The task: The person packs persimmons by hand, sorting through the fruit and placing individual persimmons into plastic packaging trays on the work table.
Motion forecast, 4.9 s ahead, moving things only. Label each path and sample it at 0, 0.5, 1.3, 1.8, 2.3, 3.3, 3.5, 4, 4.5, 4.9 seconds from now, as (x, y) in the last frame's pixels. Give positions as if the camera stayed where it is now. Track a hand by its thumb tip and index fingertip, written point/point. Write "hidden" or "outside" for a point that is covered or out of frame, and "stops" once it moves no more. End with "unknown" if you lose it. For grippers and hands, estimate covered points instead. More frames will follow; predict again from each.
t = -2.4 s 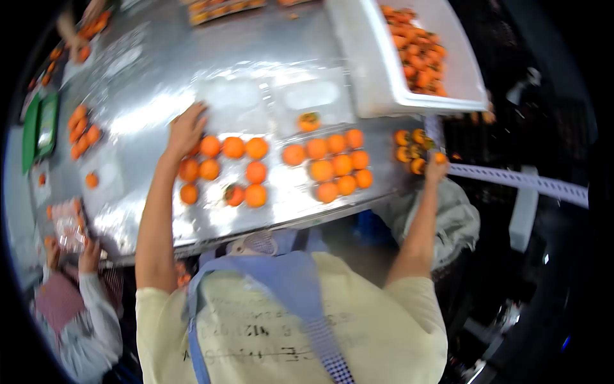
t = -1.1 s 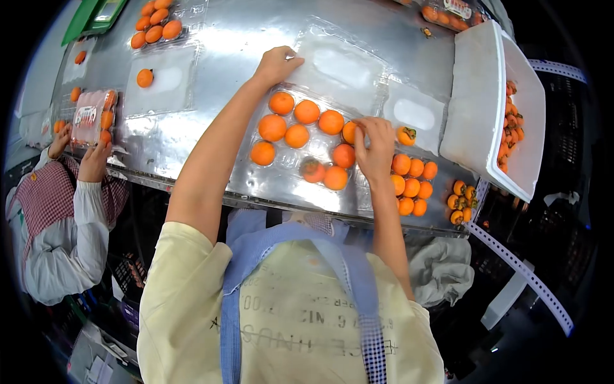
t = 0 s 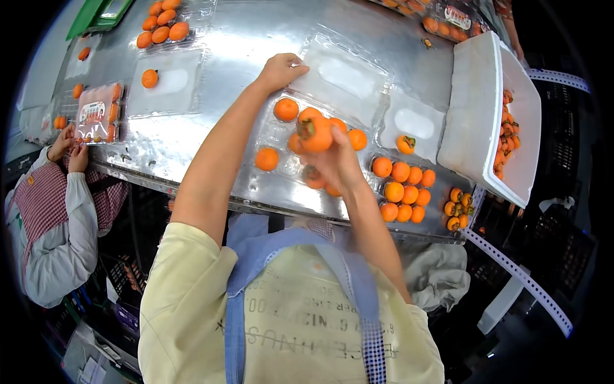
large orange persimmon: (315, 133) (321, 148) (315, 147) (312, 142) (315, 143) (276, 133) stops
right hand: (326, 126)/(306, 123) (335, 136)/(309, 131) (301, 161)/(319, 127) (313, 152)/(315, 125) (309, 156)/(320, 124) (271, 148)/(281, 117) (272, 147)/(282, 117) (275, 147)/(282, 122) (367, 161)/(375, 150) (354, 184)/(362, 170)

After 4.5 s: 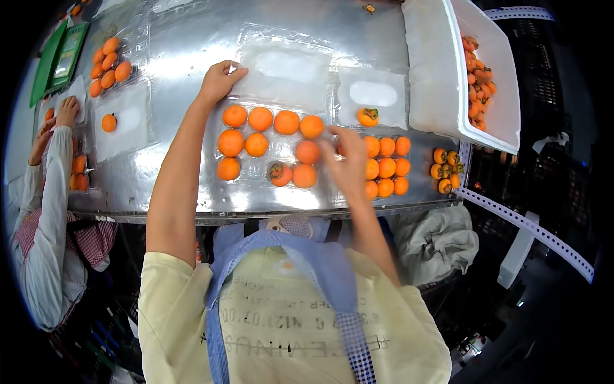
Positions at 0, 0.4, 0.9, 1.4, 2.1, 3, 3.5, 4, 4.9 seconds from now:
orange persimmon with green calyx: (280, 174) (280, 174) (283, 177) (295, 162) (301, 163) (280, 172) (279, 171) (285, 170) (285, 170)
right hand: (322, 145)/(327, 132) (314, 173)/(317, 157) (285, 185)/(279, 165) (289, 176)/(290, 146) (286, 179)/(304, 148) (278, 183)/(282, 162) (286, 177)/(289, 160) (374, 170)/(375, 165) (420, 189)/(422, 186)

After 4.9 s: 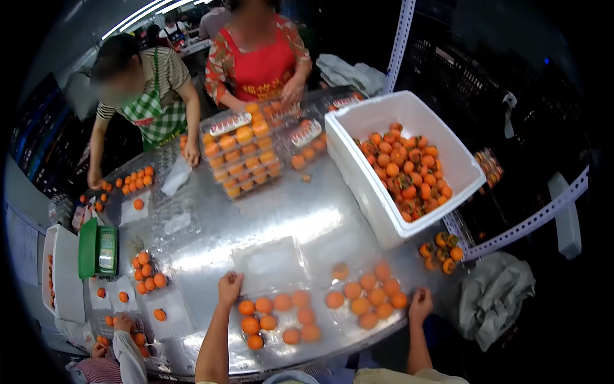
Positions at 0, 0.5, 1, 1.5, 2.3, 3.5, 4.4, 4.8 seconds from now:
right hand: (418, 292)/(419, 288) (417, 291)/(418, 289) (444, 223)/(447, 219) (405, 163)/(398, 150) (435, 137)/(434, 132) (394, 200)/(402, 195) (402, 121)/(405, 126) (441, 227)/(432, 242)

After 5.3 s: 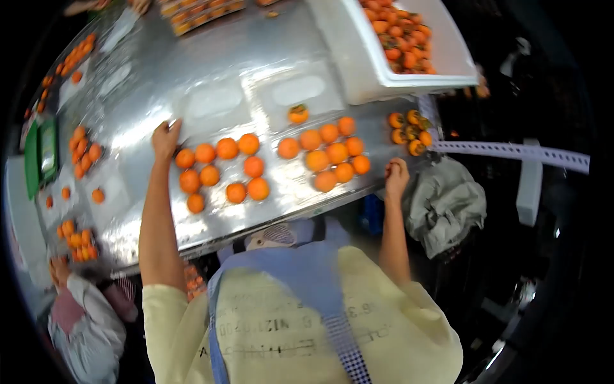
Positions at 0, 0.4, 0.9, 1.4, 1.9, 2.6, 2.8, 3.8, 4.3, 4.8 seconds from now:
large orange persimmon: (190, 180) (190, 180) (190, 180) (190, 180) (190, 180) (195, 196) (195, 197) (194, 197) (224, 180) (240, 177)
left hand: (180, 119)/(171, 133) (177, 124)/(173, 133) (165, 141)/(172, 147) (170, 140)/(175, 141) stops
right hand: (397, 163)/(392, 161) (332, 159)/(325, 159) (211, 152)/(204, 148) (189, 134)/(177, 125) (196, 193)/(186, 178) (196, 207)/(184, 191) (195, 208)/(188, 191) (197, 205)/(190, 193) (207, 173)/(196, 176) (223, 206)/(214, 165)

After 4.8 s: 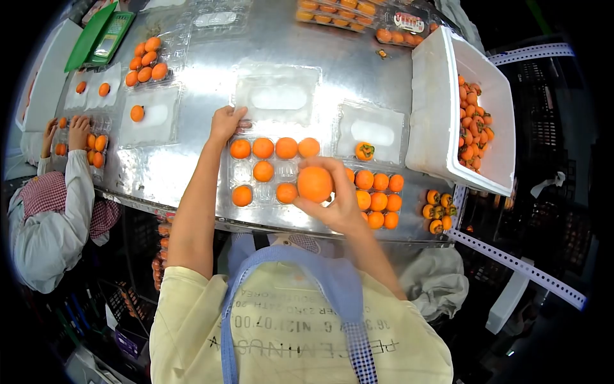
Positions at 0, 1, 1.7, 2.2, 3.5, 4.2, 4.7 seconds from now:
large orange persimmon: (315, 183) (312, 175) (223, 1) outside outside stops
right hand: (295, 201)/(308, 162) (287, 195)/(304, 161) outside outside outside stops

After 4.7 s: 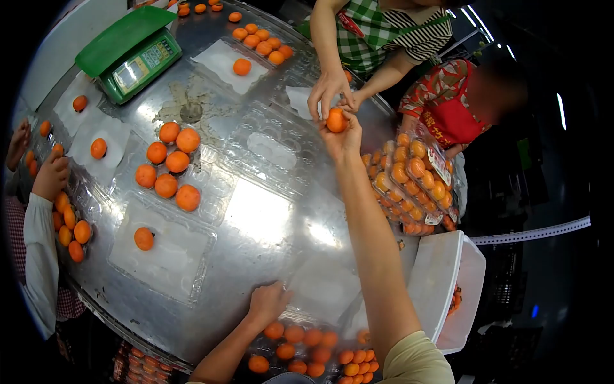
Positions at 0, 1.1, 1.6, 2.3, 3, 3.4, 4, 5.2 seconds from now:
large orange persimmon: (337, 120) (344, 90) (340, 45) stops
right hand: (344, 112)/(340, 105) (353, 92)/(339, 91) (325, 189)/(327, 203) (318, 196)/(323, 202) (320, 195)/(323, 202) (318, 196)/(322, 203) (320, 194)/(323, 201) (329, 207)/(334, 217)

